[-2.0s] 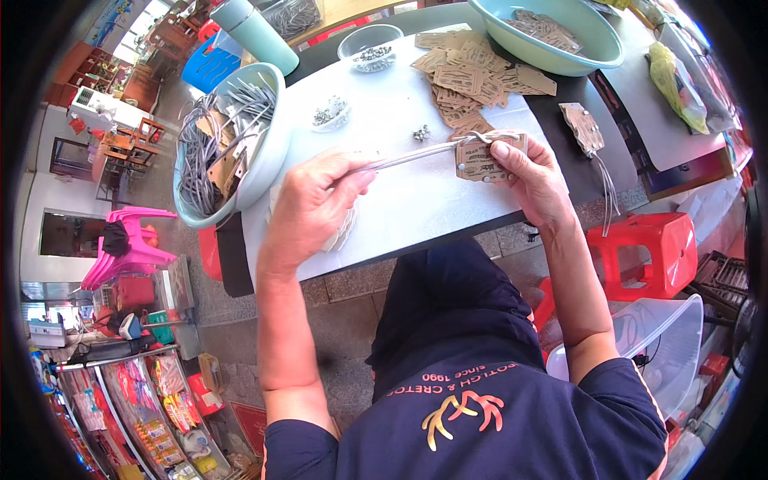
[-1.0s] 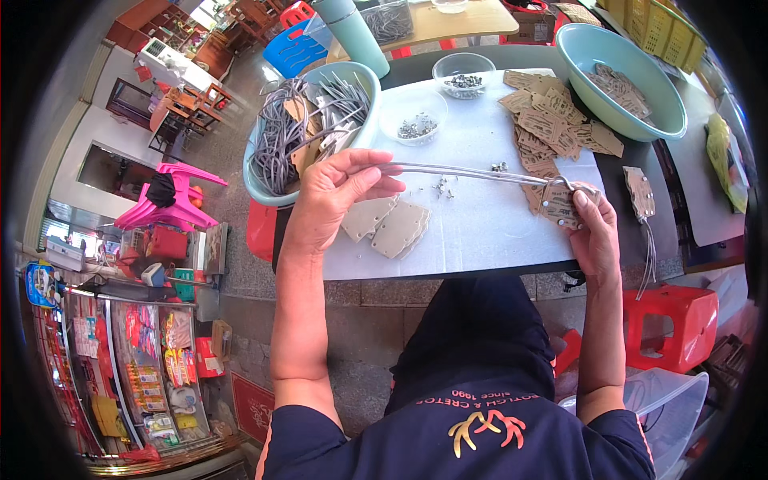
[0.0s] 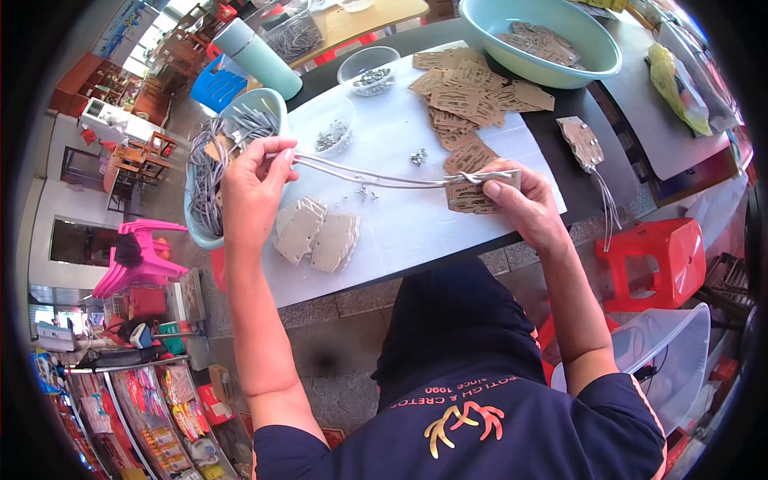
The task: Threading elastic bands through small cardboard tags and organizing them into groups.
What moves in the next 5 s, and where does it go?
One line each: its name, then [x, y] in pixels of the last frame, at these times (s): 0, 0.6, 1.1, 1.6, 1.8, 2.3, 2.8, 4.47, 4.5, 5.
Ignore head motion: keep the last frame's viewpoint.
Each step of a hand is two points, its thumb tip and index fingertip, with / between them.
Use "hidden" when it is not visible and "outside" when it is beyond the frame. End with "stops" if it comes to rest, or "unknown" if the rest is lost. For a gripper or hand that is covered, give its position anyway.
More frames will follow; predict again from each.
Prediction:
brown cardboard tag stack threaded with gray elastic cords: [480, 191] [465, 200] [466, 194] [475, 187] [482, 184] [445, 223] [427, 266] [388, 240] [385, 238] [381, 231]
left hand: [289, 153]/[294, 144] [364, 186]/[369, 177] [425, 367]/[542, 379] [494, 359]/[527, 363] [495, 369]/[510, 375] [435, 244]/[444, 225] [437, 263]/[439, 251] [400, 243]/[403, 221] [400, 242]/[401, 222] [389, 242]/[390, 220]
right hand: [490, 184]/[478, 179] [472, 212]/[466, 196] [476, 202]/[471, 191] [488, 195]/[480, 185] [495, 183]/[487, 175] [463, 231]/[464, 214] [447, 219]/[428, 218] [537, 121]/[513, 108] [538, 124]/[516, 111] [534, 126]/[520, 119]

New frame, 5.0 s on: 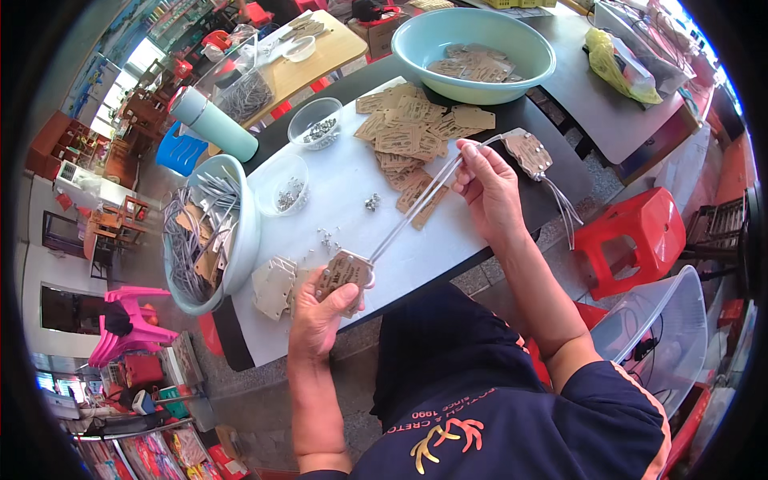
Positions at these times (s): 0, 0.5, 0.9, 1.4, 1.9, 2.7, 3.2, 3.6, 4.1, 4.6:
brown cardboard tag stack threaded with gray elastic cords: [344, 278] [356, 272] [351, 274] [352, 272] [356, 273] [357, 263] [360, 261] [362, 262] [355, 256] [357, 254]
left hand: [354, 287]/[352, 266] [366, 284]/[364, 261] [360, 285]/[357, 261] [356, 280]/[356, 258] [360, 275]/[362, 258] [356, 263]/[361, 246] [365, 264]/[361, 243] [363, 262]/[363, 242] [354, 257]/[353, 234] [360, 258]/[350, 236]
right hand: [470, 149]/[456, 145] [484, 141]/[472, 132] [476, 144]/[466, 136] [481, 131]/[476, 134] [502, 136]/[522, 117] [392, 259]/[391, 263] [391, 252]/[394, 261] [397, 250]/[394, 257] [383, 279]/[386, 278] [377, 277]/[387, 279]

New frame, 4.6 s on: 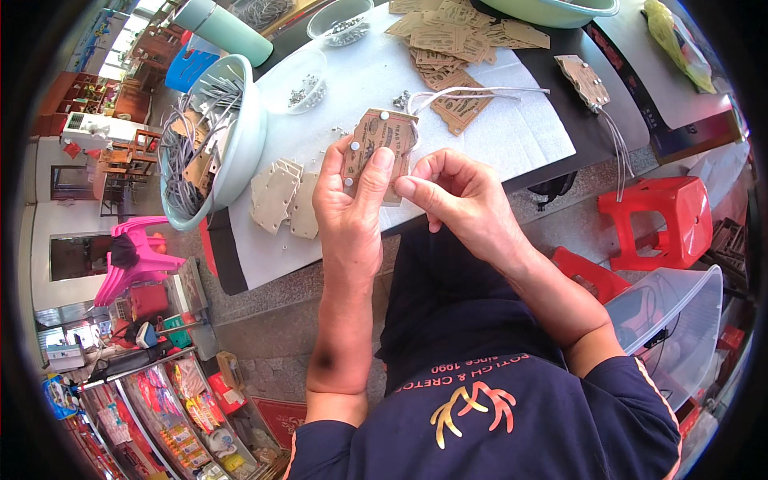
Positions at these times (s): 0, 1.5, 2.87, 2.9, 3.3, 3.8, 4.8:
brown cardboard tag stack threaded with gray elastic cords: [379, 154] [362, 161] [356, 175] [358, 173] [364, 175] [362, 168] [367, 168]
left hand: [382, 157]/[372, 130] [359, 161]/[357, 137] [358, 167]/[357, 151] [358, 166]/[358, 151] [363, 174]/[363, 160] [362, 166]/[365, 152] [367, 164]/[370, 148]
right hand: [402, 185]/[414, 190] [443, 144]/[455, 133] [548, 69]/[542, 69] [550, 65]/[544, 64] [563, 41]/[551, 34] [556, 42]/[541, 31] [570, 54]/[550, 42]

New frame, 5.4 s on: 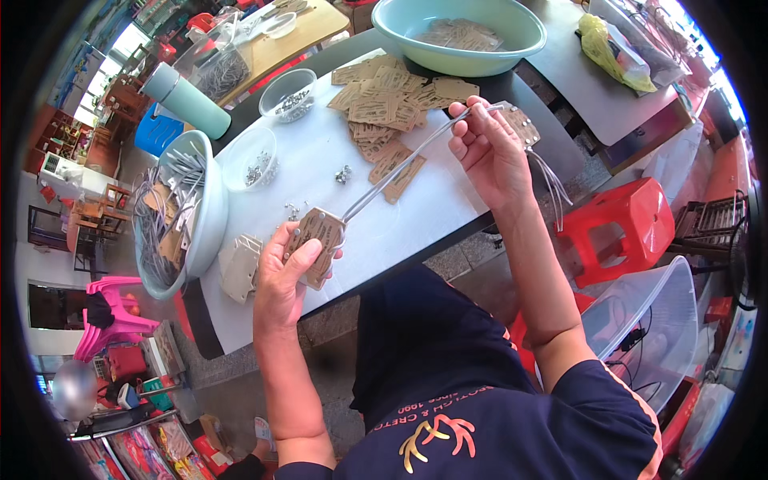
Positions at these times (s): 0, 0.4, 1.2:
left hand: [315, 243]/[317, 226] [322, 238]/[325, 218] [332, 237]/[327, 218]
right hand: [486, 110]/[471, 100] [486, 111]/[466, 100] [358, 225]/[366, 221]

